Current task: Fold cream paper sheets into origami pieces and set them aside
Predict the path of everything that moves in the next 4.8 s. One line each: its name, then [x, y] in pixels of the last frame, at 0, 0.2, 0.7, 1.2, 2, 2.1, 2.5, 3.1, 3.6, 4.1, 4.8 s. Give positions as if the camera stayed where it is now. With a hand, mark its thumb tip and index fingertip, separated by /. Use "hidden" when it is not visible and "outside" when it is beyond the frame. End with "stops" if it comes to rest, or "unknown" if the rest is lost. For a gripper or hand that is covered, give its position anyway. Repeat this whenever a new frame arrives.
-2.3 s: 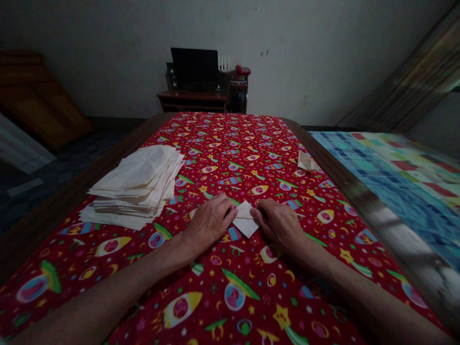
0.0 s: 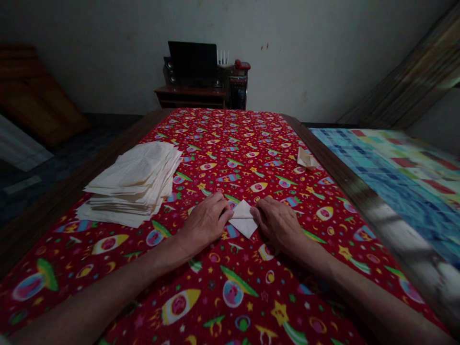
folded cream paper: [244, 218] [243, 218] [245, 219] [245, 219] [245, 219] [245, 219] [243, 217] [244, 219] [245, 218] [243, 209] [242, 215]
left hand: [232, 210]/[228, 217] [232, 210]/[227, 216] [237, 218]/[245, 212] [234, 219]/[244, 212] [211, 225]/[236, 217] [211, 225]/[234, 217] [213, 225]/[234, 216] [213, 225]/[231, 220] [230, 208]/[225, 215] [240, 207]/[239, 220] [234, 210]/[240, 194]
right hand: [253, 209]/[258, 215] [253, 209]/[259, 216] [253, 210]/[258, 216] [254, 210]/[257, 216] [268, 233]/[256, 222] [268, 233]/[257, 222] [263, 229]/[242, 216] [267, 235]/[254, 221] [261, 223]/[257, 226] [245, 224]/[242, 221] [253, 211]/[255, 214]

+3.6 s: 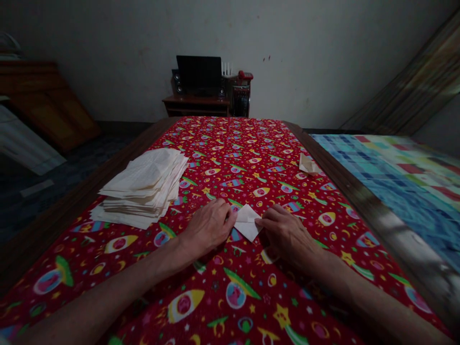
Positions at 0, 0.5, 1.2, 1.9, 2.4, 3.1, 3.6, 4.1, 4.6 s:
folded cream paper: [247, 222] [245, 213] [245, 219] [244, 219] [243, 219] [241, 215] [240, 212] stops
left hand: [233, 212]/[228, 219] [243, 211]/[242, 224] [237, 214]/[242, 199] [231, 236]/[244, 238] [229, 230]/[241, 224] [233, 225]/[234, 226] [230, 218]/[231, 223] stops
right hand: [263, 227]/[259, 231] [247, 227]/[245, 225] [256, 215]/[257, 219] [258, 220]/[254, 224] [262, 231]/[251, 225] [256, 225]/[248, 223] [253, 219]/[252, 222] [251, 212]/[256, 218] [250, 210]/[257, 216]

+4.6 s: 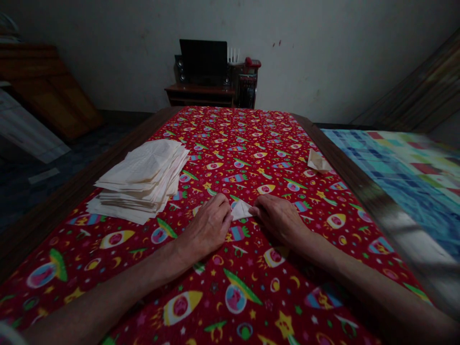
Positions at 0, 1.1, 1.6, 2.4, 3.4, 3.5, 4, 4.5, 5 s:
left hand: [231, 214]/[231, 220] [220, 223]/[247, 213] [214, 229]/[233, 218] [224, 227]/[247, 215] [210, 228]/[233, 221] [207, 222]/[228, 221] [209, 214]/[226, 212] [237, 212]/[239, 201] [237, 211]/[244, 201]
right hand: [254, 208]/[260, 214] [254, 218]/[249, 218] [267, 234]/[254, 222] [269, 230]/[259, 219] [261, 228]/[251, 222] [258, 224]/[250, 221] [248, 215]/[246, 213] [248, 215]/[245, 213] [246, 215]/[245, 216]

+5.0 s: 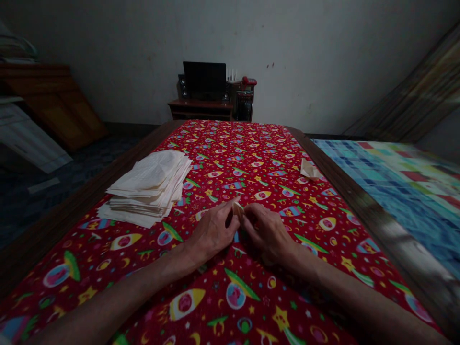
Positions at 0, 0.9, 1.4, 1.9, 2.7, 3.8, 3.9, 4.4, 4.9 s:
folded cream paper: [238, 210] [240, 219] [241, 220] [242, 220] [242, 220] [242, 220] [244, 229] stops
left hand: [236, 215]/[242, 206] [233, 222]/[239, 216] [222, 232]/[242, 225] [226, 239]/[243, 232] [222, 234]/[237, 223] [241, 221]/[240, 216] [242, 221]/[241, 219] [245, 218]/[245, 221] [245, 217]/[244, 224]
right hand: [245, 218]/[244, 220] [252, 222]/[247, 220] [253, 234]/[248, 230] [254, 240]/[242, 232] [254, 231]/[248, 227] [247, 224]/[250, 218] [247, 225]/[249, 216] [247, 220]/[247, 221] [250, 219]/[251, 225]

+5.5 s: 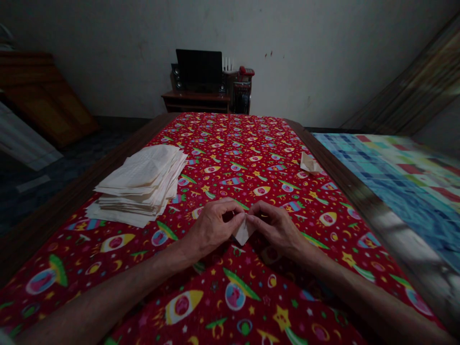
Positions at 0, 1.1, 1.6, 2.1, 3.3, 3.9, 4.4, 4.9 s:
folded cream paper: [244, 229] [242, 212] [242, 211] [238, 208] [245, 211] [242, 211] [243, 214] [245, 217]
left hand: [244, 214]/[245, 220] [223, 203]/[221, 207] [223, 202]/[220, 205] [223, 203]/[222, 205] [231, 207]/[228, 208] [240, 212]/[233, 195] [242, 216]/[235, 196] [240, 223]/[239, 209]
right hand: [248, 218]/[250, 223] [262, 204]/[267, 209] [263, 202]/[268, 208] [259, 205]/[258, 201] [263, 203]/[266, 214] [258, 209]/[260, 218] [249, 217]/[255, 227] [248, 221]/[257, 231]

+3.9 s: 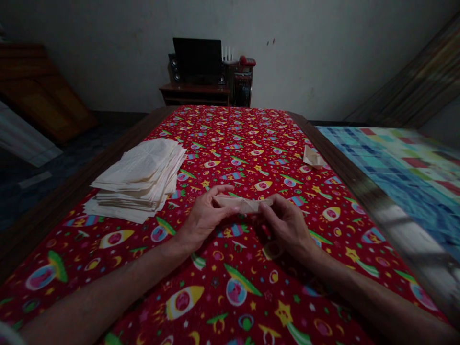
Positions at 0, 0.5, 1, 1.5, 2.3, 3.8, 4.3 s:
left hand: [241, 207]/[234, 190] [243, 212]/[236, 191] [241, 218]/[240, 205] [243, 220]/[244, 205] [241, 229]/[251, 215] [230, 227]/[240, 213] [231, 225]/[239, 212]
right hand: [260, 204]/[262, 213] [251, 212]/[257, 222] [249, 216]/[259, 226] [251, 215]/[260, 228] [257, 210]/[261, 214] [265, 228]/[253, 220] [265, 229]/[251, 217]

